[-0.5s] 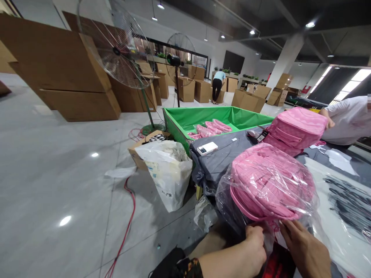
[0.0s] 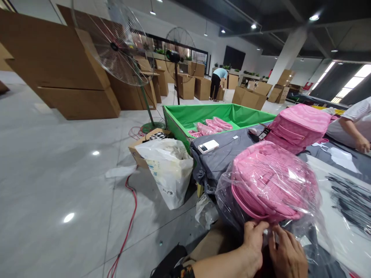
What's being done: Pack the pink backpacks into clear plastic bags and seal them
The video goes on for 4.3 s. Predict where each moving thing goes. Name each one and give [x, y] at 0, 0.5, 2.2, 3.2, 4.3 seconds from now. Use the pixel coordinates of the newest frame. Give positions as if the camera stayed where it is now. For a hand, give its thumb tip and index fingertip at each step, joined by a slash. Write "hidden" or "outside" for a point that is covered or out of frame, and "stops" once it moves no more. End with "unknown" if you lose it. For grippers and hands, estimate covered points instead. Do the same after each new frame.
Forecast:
pink backpack in clear plastic bag: [274, 184] [272, 183] [263, 181] [269, 184] [262, 179]
left hand: [268, 223]/[262, 221] [268, 223]/[261, 219] [266, 222]/[263, 221] [282, 232]/[277, 235] [280, 234]/[274, 235]
right hand: [272, 235]/[271, 227] [276, 230]/[278, 222] [273, 220]/[268, 225] [326, 201]/[318, 208] unknown

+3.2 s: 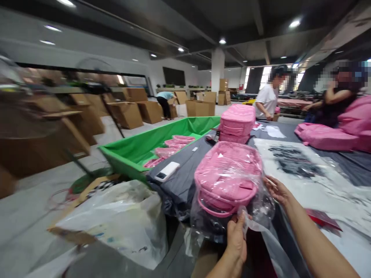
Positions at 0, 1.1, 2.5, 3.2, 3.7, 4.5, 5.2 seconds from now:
left hand: [243, 212]/[245, 216] [245, 214]/[245, 217] [243, 209]/[245, 208] [244, 206]/[244, 213] [251, 267]/outside outside/[266, 276] [256, 272]/[259, 272]

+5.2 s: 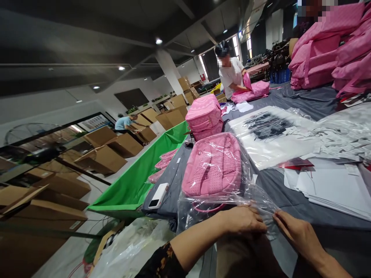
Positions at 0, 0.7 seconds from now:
left hand: [259, 235]/[262, 234] [273, 227]/[270, 226]
right hand: [278, 218]/[272, 215] [289, 240]/[277, 231]

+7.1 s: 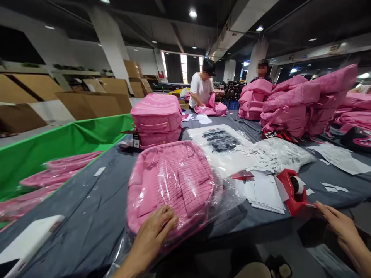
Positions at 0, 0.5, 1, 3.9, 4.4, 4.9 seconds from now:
pink backpack in clear plastic bag: [171, 188] [171, 187] [179, 184] [180, 184] [167, 188] hidden
left hand: [177, 217]/[177, 223] [177, 218]/[173, 229] [177, 216]/[173, 226] [149, 231]/[141, 237] [145, 229]/[145, 234] unknown

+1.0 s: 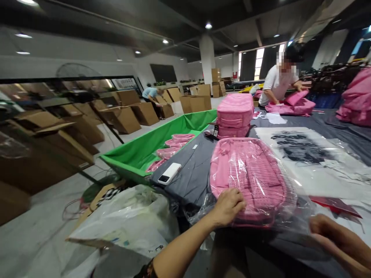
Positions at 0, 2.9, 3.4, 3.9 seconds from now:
pink backpack in clear plastic bag: [248, 178] [249, 178] [239, 176] hidden
left hand: [245, 203]/[241, 210] [225, 201]/[220, 202] [224, 198]/[220, 201] unknown

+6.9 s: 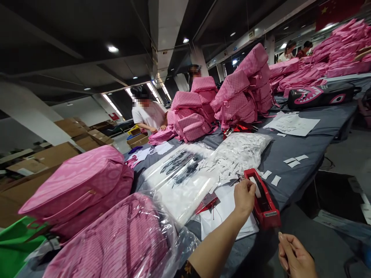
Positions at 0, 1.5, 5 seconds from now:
pink backpack in clear plastic bag: [116, 243] [116, 243] outside
left hand: [253, 186]/[256, 188] [254, 183]/[254, 185] outside
right hand: [278, 234]/[279, 245] [276, 232]/[267, 214] unknown

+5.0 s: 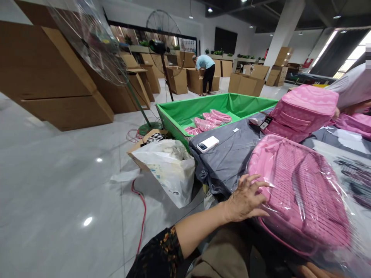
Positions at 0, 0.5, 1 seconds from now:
left hand: [270, 219]/[265, 201] [267, 211]/[260, 204] [269, 199]/[266, 201]

